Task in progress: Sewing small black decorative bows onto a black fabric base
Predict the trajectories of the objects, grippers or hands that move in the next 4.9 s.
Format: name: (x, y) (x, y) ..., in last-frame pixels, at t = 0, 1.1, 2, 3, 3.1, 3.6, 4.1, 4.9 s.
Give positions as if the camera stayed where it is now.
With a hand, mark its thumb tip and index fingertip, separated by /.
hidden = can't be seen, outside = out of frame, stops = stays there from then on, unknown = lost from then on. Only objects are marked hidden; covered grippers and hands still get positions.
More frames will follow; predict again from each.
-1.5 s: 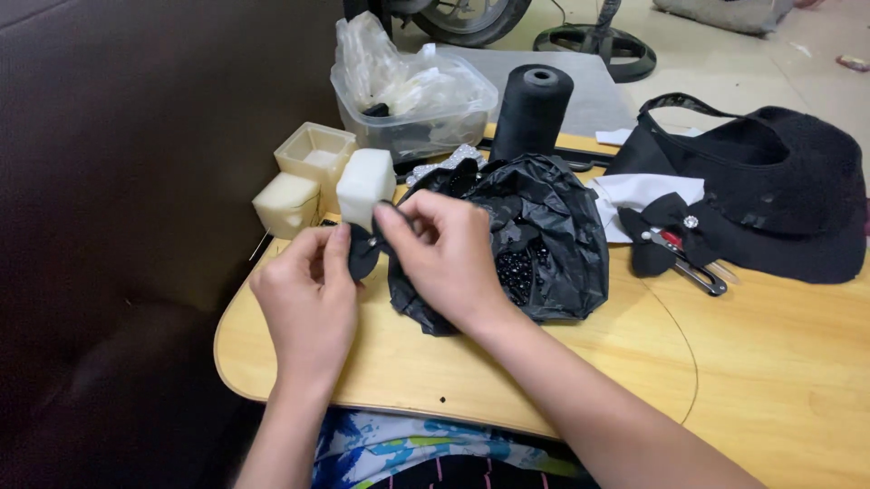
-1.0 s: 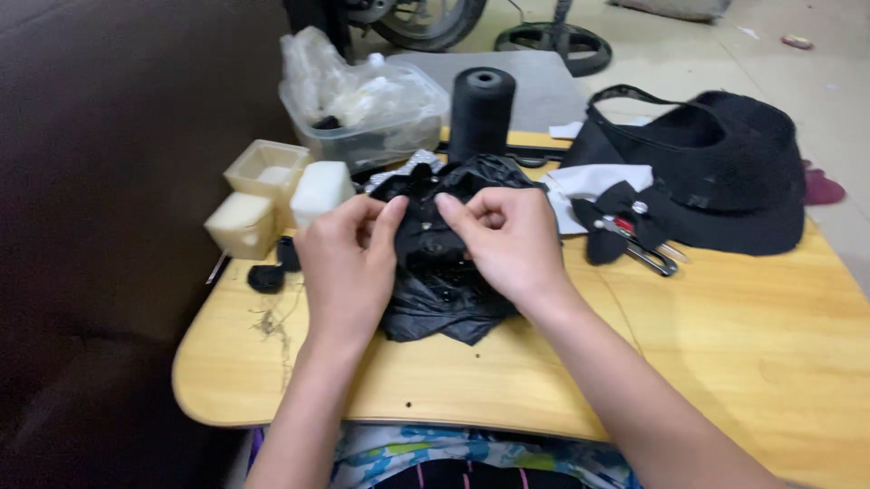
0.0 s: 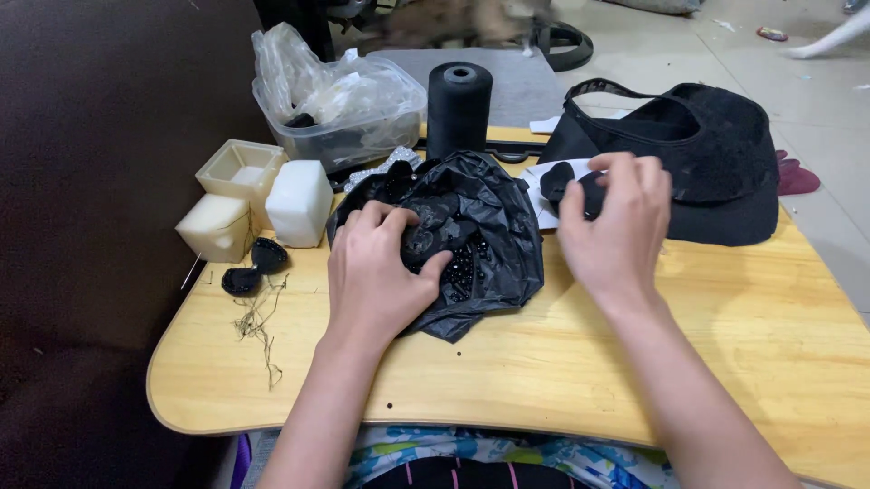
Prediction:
black petal bow with small bead: (571, 186) (559, 202) stops
black petal bow with rhinestone: hidden (390, 217) (406, 209) (415, 234) (415, 233) (387, 224) (383, 214) (410, 212)
left hand: (441, 264)/(414, 228) (403, 232)/(372, 186) (382, 204)/(375, 198) (378, 204)/(387, 217) (377, 203)/(384, 216) (371, 207)/(364, 203) (357, 201)/(344, 204) (397, 193)/(380, 190)
right hand: (573, 190)/(590, 170) (397, 201)/(411, 206) (420, 195)/(434, 179) (423, 202)/(421, 216) (424, 200)/(422, 210) (455, 204)/(444, 192) (414, 221)/(413, 228) (607, 254)/(603, 240)

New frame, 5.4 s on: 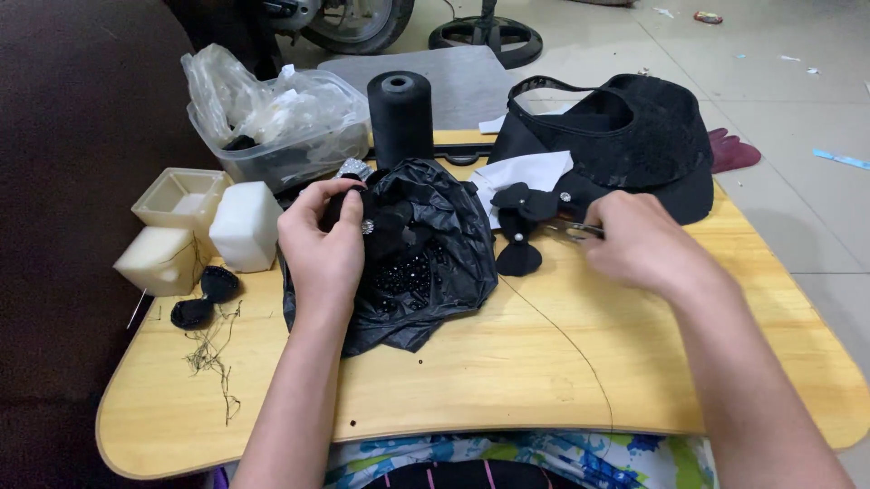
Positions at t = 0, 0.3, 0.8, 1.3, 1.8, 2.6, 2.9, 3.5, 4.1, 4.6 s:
black petal bow with rhinestone: (367, 225) (362, 225) (337, 246) (325, 247) (322, 246) (318, 244) (320, 243) (329, 246) (342, 224) (341, 221)
metal thread snips: (576, 228) (600, 194) (364, 216) (355, 238) (350, 237) (347, 236) (347, 236) (355, 234) (368, 229) (383, 250)
left hand: (351, 201)/(361, 186) (350, 201)/(352, 197) (327, 229)/(322, 211) (324, 232)/(315, 217) (324, 229)/(314, 218) (321, 231)/(313, 221) (324, 234)/(315, 221) (335, 242)/(326, 229) (351, 216)/(351, 215) (325, 194)/(343, 201)
right hand: (594, 247)/(592, 257) (575, 191)/(582, 205) (352, 228)/(370, 226) (359, 247)/(365, 243) (356, 250)/(371, 238) (349, 251)/(377, 247) (350, 251)/(376, 245) (360, 248)/(384, 244) (366, 236)/(372, 223) (346, 234)/(345, 233)

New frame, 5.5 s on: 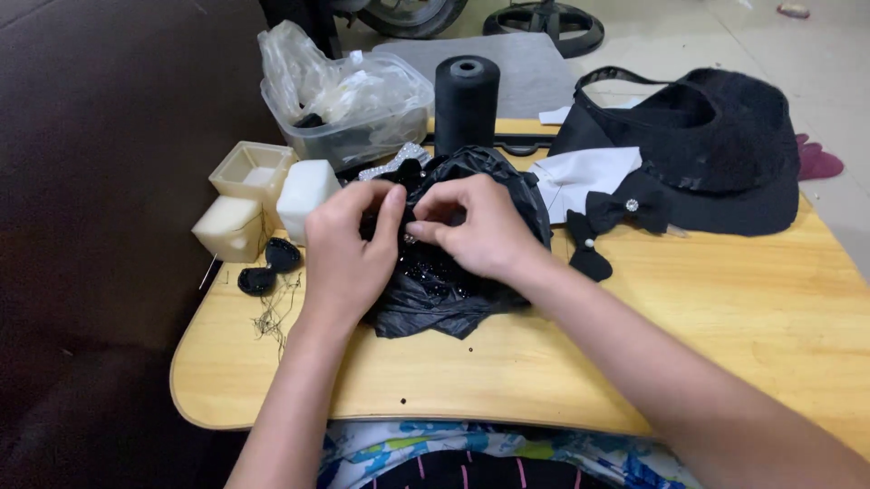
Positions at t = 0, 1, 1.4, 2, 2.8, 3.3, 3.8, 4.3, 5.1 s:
black petal bow with small bead: hidden (612, 367) (611, 290) (474, 167) (507, 199) stops
black petal bow with rhinestone: (408, 231) (358, 175) (308, 199) (318, 209) (325, 219) (333, 227) (327, 226) (335, 227) (355, 217)
left hand: (398, 192)/(404, 198) (330, 157)/(325, 156) (276, 185)/(270, 186) (293, 197)/(287, 192) (303, 213)/(305, 205) (316, 240)/(306, 229) (294, 227)/(290, 232) (301, 231)/(318, 249) (305, 247)/(311, 232)
right hand: (416, 235)/(415, 222) (619, 383)/(604, 357) (592, 300)/(594, 287) (483, 176)/(480, 161) (325, 212)/(324, 188) (325, 208)/(320, 209) (326, 205)/(330, 218) (339, 209)/(336, 221) (359, 194)/(354, 207)

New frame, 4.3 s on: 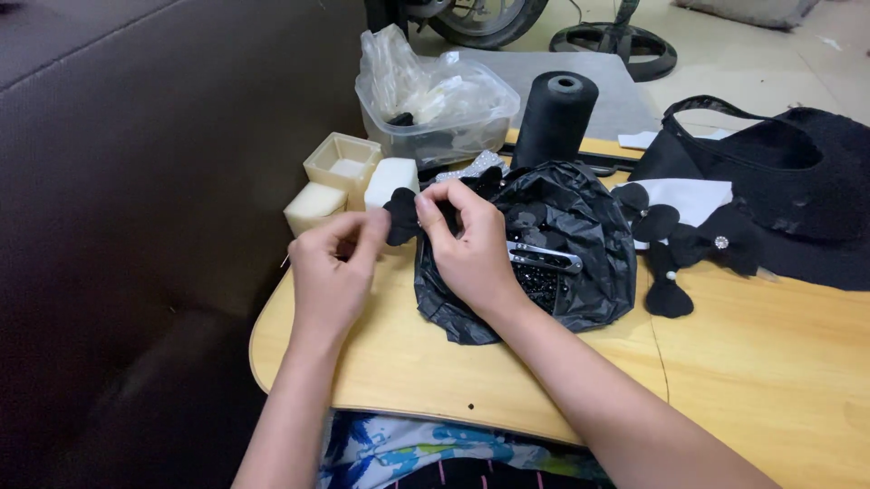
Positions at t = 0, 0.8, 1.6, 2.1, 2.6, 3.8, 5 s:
black petal bow with rhinestone: (413, 216) (437, 208) (379, 233) (366, 231) (365, 238) (370, 245) (359, 237)
left hand: (380, 215)/(392, 235) (377, 231)/(385, 217) (372, 226)/(366, 225) (359, 224)/(354, 227) (358, 233)/(351, 237) (373, 243)/(371, 239) (370, 226)/(357, 221)
right hand: (421, 198)/(414, 210) (446, 187)/(437, 199) (459, 185)/(453, 189) (420, 198)/(422, 211) (393, 236)/(387, 199) (400, 228)/(394, 221) (387, 247)/(390, 237)

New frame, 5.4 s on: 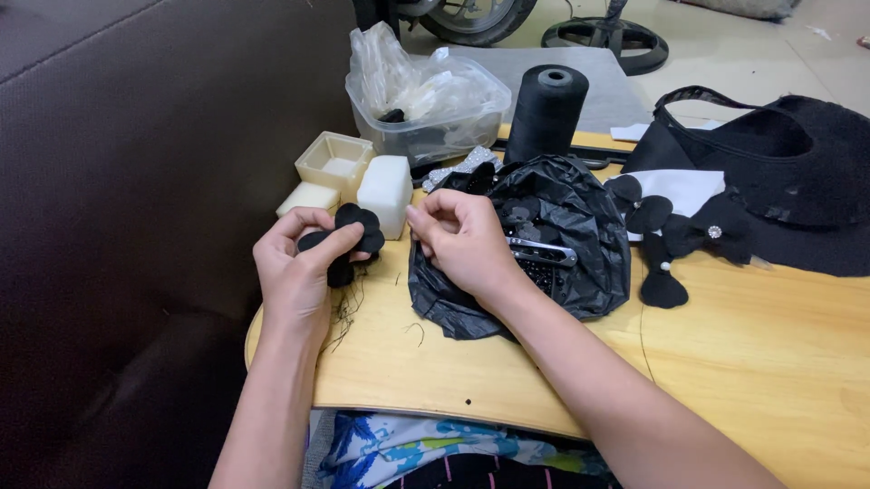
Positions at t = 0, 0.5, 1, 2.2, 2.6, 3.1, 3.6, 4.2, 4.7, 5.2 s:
left hand: (356, 228)/(332, 228) (375, 234)/(361, 221) (369, 231)/(354, 219) (342, 217)/(340, 209) (367, 227)/(369, 223) (348, 224)/(347, 219) (376, 234)/(366, 223) (362, 220)/(363, 218) (357, 218)/(359, 218) (366, 229)/(366, 226)
right hand: (411, 211)/(408, 222) (387, 242)/(386, 238) (401, 223)/(387, 225) (375, 245)/(388, 261) (381, 247)/(387, 256) (393, 227)/(392, 234) (379, 237)/(379, 231) (391, 228)/(390, 232) (384, 236)/(376, 231) (376, 238)/(368, 238)

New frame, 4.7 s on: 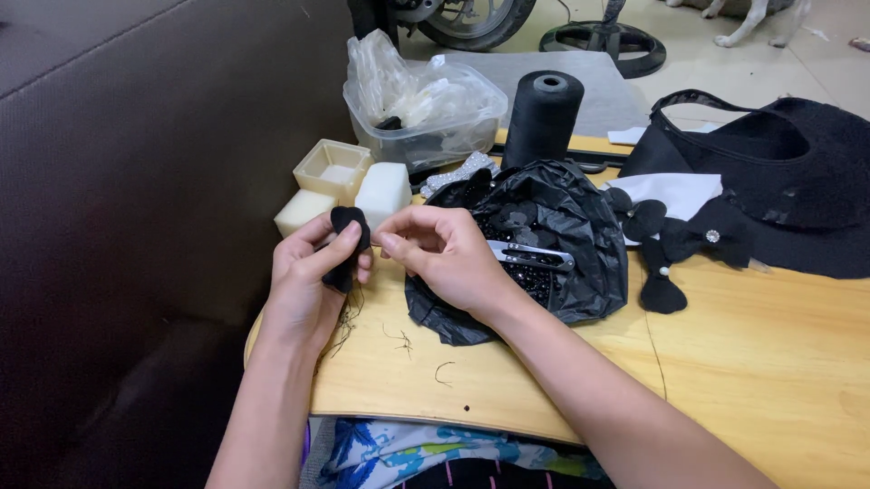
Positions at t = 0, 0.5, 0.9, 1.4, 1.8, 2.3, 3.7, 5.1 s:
black petal bow with rhinestone: (345, 246) (350, 246) (351, 247) (350, 247) (352, 249) (364, 260) (364, 265) (355, 229)
left hand: (355, 224)/(358, 224) (365, 234)/(364, 231) (365, 232)/(363, 230) (370, 233)/(365, 232) (371, 236)/(366, 235) (381, 242)/(378, 250) (390, 261)/(375, 263) (347, 219)/(361, 212)
right hand: (382, 241)/(374, 236) (375, 244)/(366, 243) (400, 222)/(391, 226) (383, 253)/(376, 247) (399, 230)/(392, 222) (389, 235)/(377, 232) (379, 251)/(386, 257) (392, 223)/(383, 239)

